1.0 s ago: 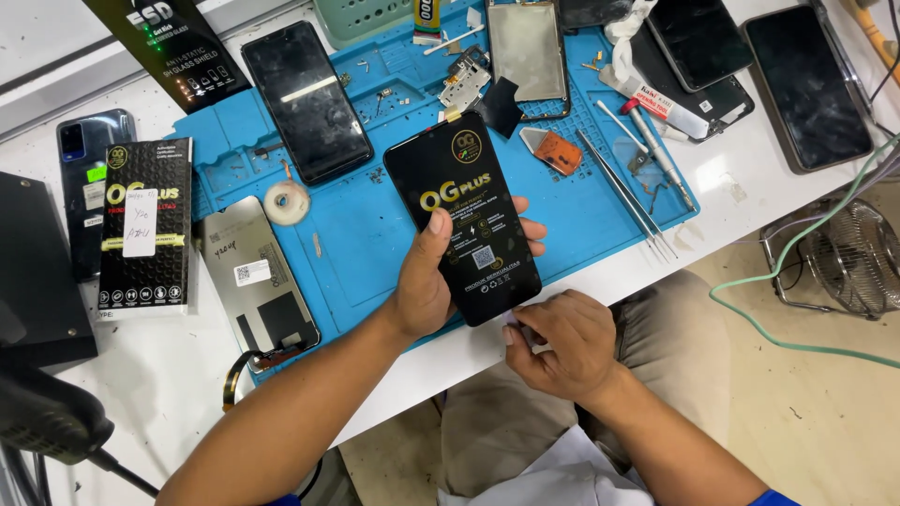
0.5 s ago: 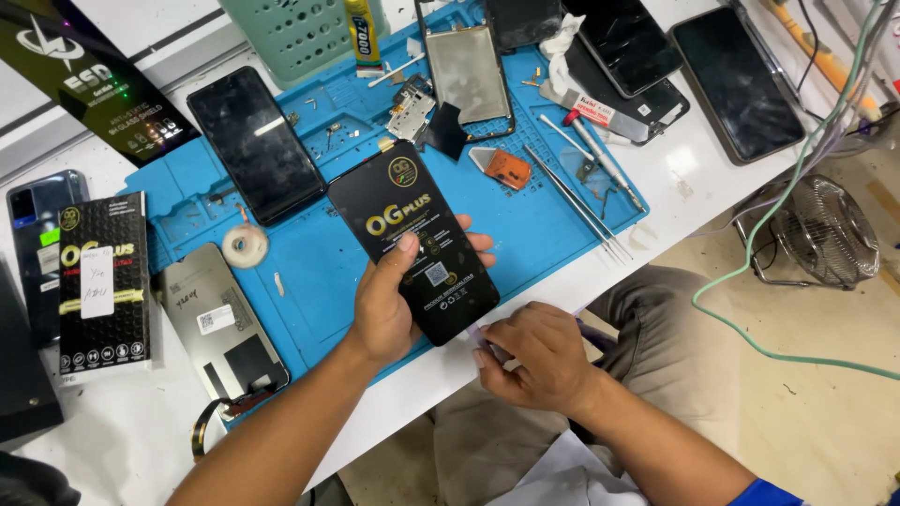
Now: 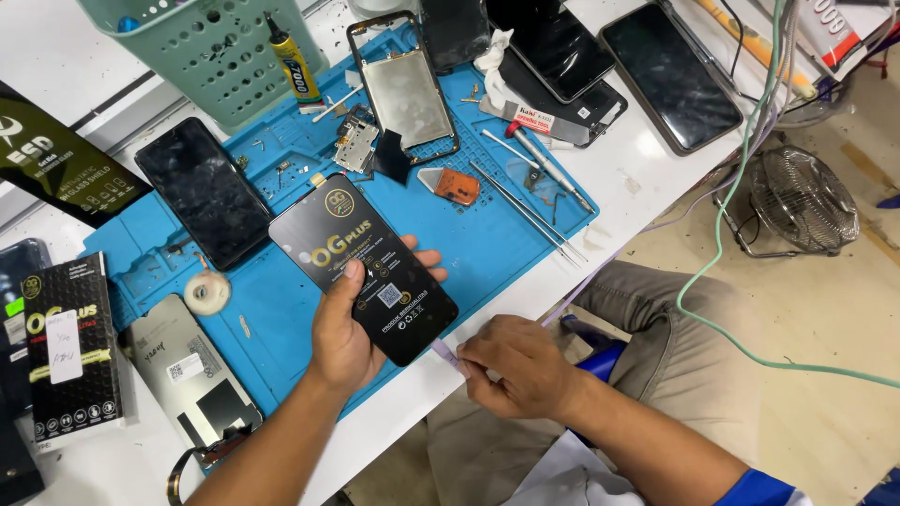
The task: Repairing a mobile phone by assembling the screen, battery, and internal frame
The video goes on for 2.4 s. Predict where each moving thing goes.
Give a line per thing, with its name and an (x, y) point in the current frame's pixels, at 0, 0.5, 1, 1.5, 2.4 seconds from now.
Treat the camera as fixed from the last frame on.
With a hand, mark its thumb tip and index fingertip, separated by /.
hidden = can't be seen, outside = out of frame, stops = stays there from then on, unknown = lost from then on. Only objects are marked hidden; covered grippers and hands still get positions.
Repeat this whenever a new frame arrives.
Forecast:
lilac charging cable: (447, 353) (451, 355) (449, 359) (476, 373) (475, 370)
right hand: (465, 358)/(463, 354) (470, 358)/(466, 357) (475, 363)/(466, 360) (605, 378)/(601, 361) (602, 318)/(629, 280)

